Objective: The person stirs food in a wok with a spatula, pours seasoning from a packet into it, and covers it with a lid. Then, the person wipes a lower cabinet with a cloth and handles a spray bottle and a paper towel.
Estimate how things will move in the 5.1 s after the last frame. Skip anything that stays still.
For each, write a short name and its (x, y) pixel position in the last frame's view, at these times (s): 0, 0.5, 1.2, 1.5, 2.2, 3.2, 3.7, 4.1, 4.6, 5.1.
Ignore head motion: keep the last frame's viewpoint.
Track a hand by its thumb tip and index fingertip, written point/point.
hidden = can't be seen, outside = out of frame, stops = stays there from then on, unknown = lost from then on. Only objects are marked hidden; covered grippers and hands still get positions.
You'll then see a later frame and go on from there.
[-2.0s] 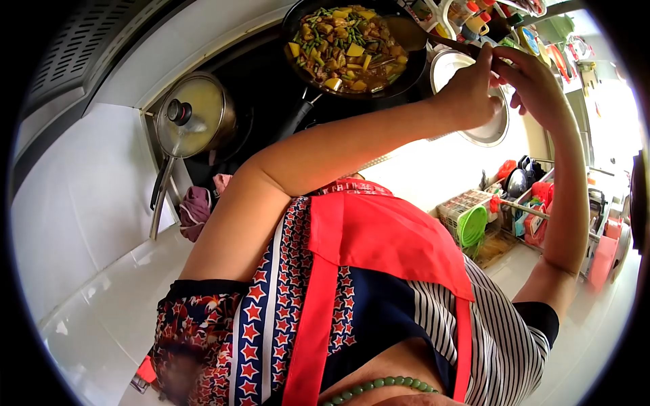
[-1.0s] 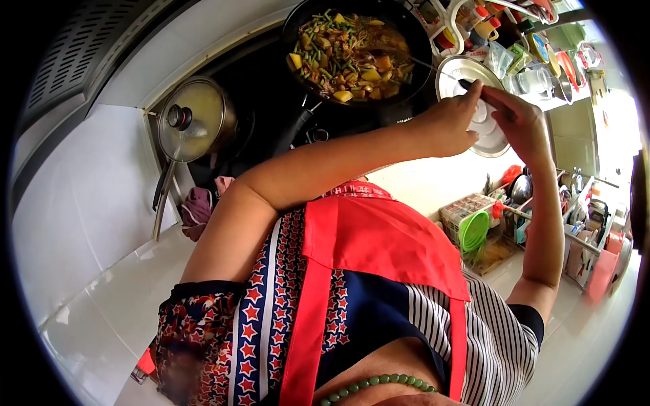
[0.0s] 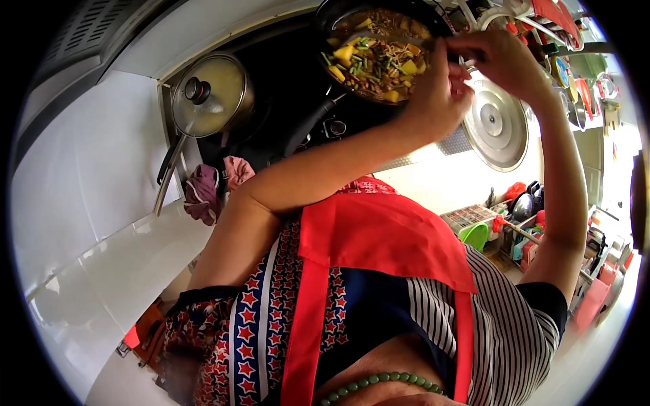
metal spatula with wooden handle: (416, 46) (458, 91) (440, 81) (466, 71) (437, 113) (412, 74) (419, 74) (432, 93) (468, 85) (441, 61)
left hand: (468, 92)/(452, 47) (500, 181)/(517, 120) (469, 137)/(478, 99) (486, 144)/(498, 94) (454, 181)/(477, 151) (429, 134)/(434, 102) (436, 127)/(439, 102) (443, 156)/(455, 122) (468, 152)/(488, 114) (452, 110)/(458, 69)
right hand: (477, 56)/(451, 38) (531, 159)/(527, 125) (481, 115)/(478, 102) (507, 126)/(506, 101) (479, 187)/(484, 161) (441, 127)/(442, 110) (446, 123)/(446, 106) (460, 148)/(462, 130) (491, 145)/(496, 125) (469, 95)/(469, 77)

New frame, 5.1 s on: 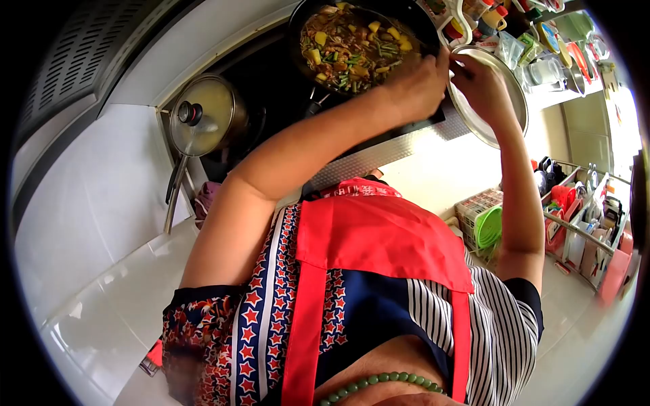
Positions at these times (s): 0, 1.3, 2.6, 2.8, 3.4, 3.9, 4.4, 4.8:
metal spatula with wooden handle: (421, 46) (405, 68) (471, 54) (438, 36) (409, 16) (386, 19) (381, 28) (376, 65)
left hand: (442, 94)/(441, 51) (450, 152)/(454, 83) (510, 128)/(507, 58) (492, 100)/(479, 41) (462, 60)/(439, 17) (430, 64)/(402, 17) (422, 80)/(405, 34) (408, 113)/(398, 66)
right hand: (457, 76)/(453, 57) (488, 103)/(468, 86) (538, 69)/(520, 53) (496, 47)/(484, 37) (450, 24)/(443, 10) (443, 25)/(422, 12) (422, 41)/(410, 30) (426, 97)/(419, 85)

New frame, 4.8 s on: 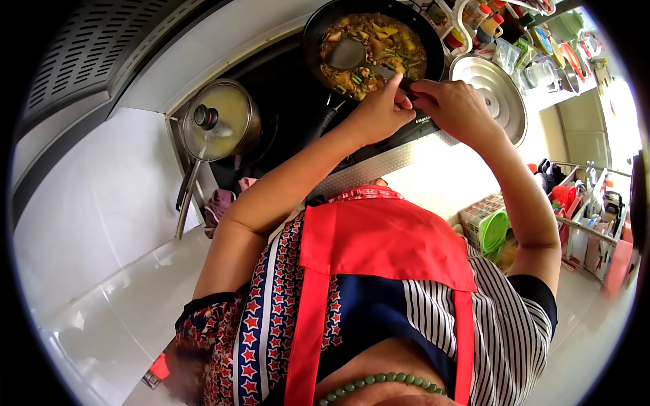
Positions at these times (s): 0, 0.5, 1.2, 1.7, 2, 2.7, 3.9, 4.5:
metal spatula with wooden handle: (381, 71) (407, 91) (414, 76) (420, 83) (425, 77) (429, 81) (470, 60) (498, 72)
left hand: (412, 116)/(401, 72) (429, 148)/(434, 100) (440, 119)/(440, 76) (443, 137)/(449, 90) (450, 136)/(459, 91) (442, 137)/(441, 121) (555, 126)/(561, 120) (582, 109)/(581, 97)
right hand: (427, 99)/(421, 89) (467, 131)/(461, 110) (458, 112)/(451, 93) (458, 121)/(450, 101) (470, 118)/(464, 98) (469, 126)/(468, 109) (582, 144)/(573, 123) (608, 136)/(593, 116)

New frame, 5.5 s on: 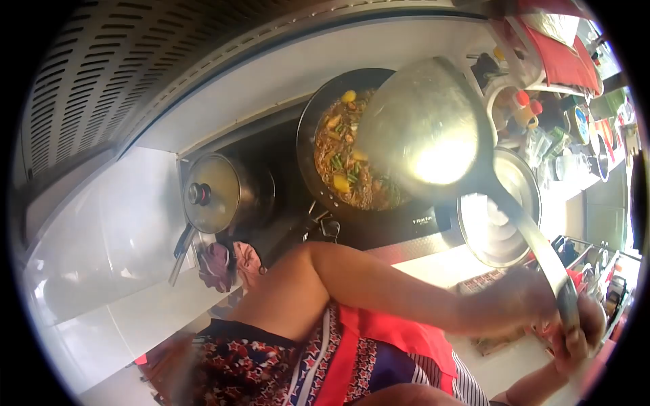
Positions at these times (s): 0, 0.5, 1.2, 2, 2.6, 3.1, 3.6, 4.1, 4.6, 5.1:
metal spatula with wooden handle: (493, 188) (430, 163) (402, 189) (375, 187) stops
blue and white seasoning packet: (535, 149) (535, 149) (535, 149) (535, 149) (535, 149) (534, 146) (571, 155) (484, 169) (440, 144) (443, 150)
left hand: (551, 317)/(553, 316) (442, 221)/(451, 221) (385, 253)/(399, 246) (486, 218)/(487, 199) (548, 143)/(536, 151) (547, 145)/(536, 151) (555, 168)/(549, 162) (493, 220)/(488, 180) (453, 198)/(454, 171) (454, 204)/(449, 174)
right hand: (575, 326)/(582, 288) (459, 234)/(461, 210) (406, 270)/(418, 243) (480, 218)/(491, 197) (546, 167)/(548, 162) (534, 155)/(533, 156) (573, 167)/(570, 166) (513, 167)/(511, 173) (471, 150)/(475, 155) (470, 159)/(473, 164)

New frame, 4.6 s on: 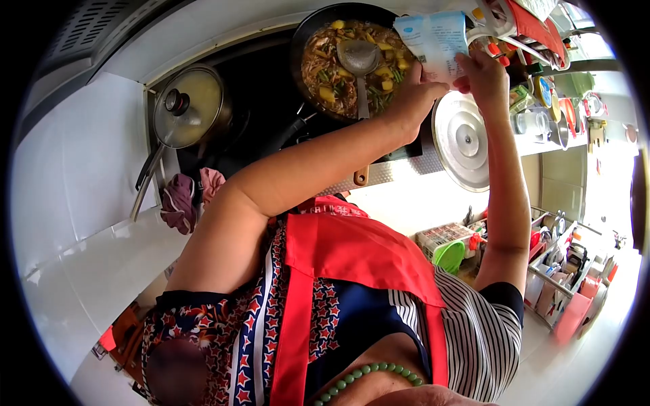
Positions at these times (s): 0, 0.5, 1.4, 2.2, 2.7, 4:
metal spatula with wooden handle: (362, 104) (362, 104) (362, 104) (362, 104) (362, 104) (377, 110)
blue and white seasoning packet: (435, 47) (435, 55) (534, 104) (500, 100) stops
left hand: (447, 86)/(445, 70) (446, 95)/(438, 77) (525, 129)/(523, 101) (509, 121)/(497, 92) (455, 119)/(461, 96) (377, 168)/(376, 174)
right hand: (459, 56)/(460, 65) (456, 65)/(457, 73) (531, 114)/(529, 113) (509, 102)/(509, 100) (435, 133)/(424, 132) (397, 161)/(388, 155)

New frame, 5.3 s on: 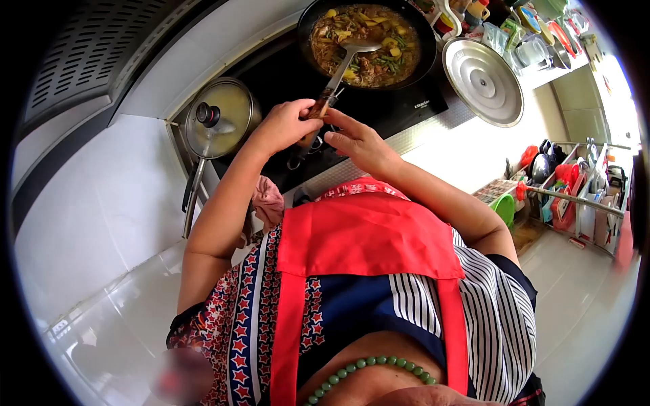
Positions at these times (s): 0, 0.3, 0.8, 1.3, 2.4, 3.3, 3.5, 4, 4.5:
metal spatula with wooden handle: (333, 83) (335, 75) (313, 90) stops
large round steel wok lid: (482, 82) (482, 82) (482, 82) (482, 84) (384, 30) (362, 35) (360, 36) (345, 33) (345, 33)
left hand: (322, 123)/(322, 110) (343, 117)/(346, 91) (454, 102)/(450, 94) (470, 102)/(468, 99) (443, 5)/outside (375, 19)/(382, 3) (375, 19)/(382, 3) (448, 84)/(455, 73) (467, 204)/(475, 194)
right hand: (328, 135)/(327, 110) (353, 120)/(348, 101) (511, 137)/(512, 132) (516, 116)/(511, 112) (488, 81)/(470, 72) (436, 67)/(432, 56) (426, 66)/(423, 53) (453, 85)/(451, 78) (480, 203)/(479, 195)

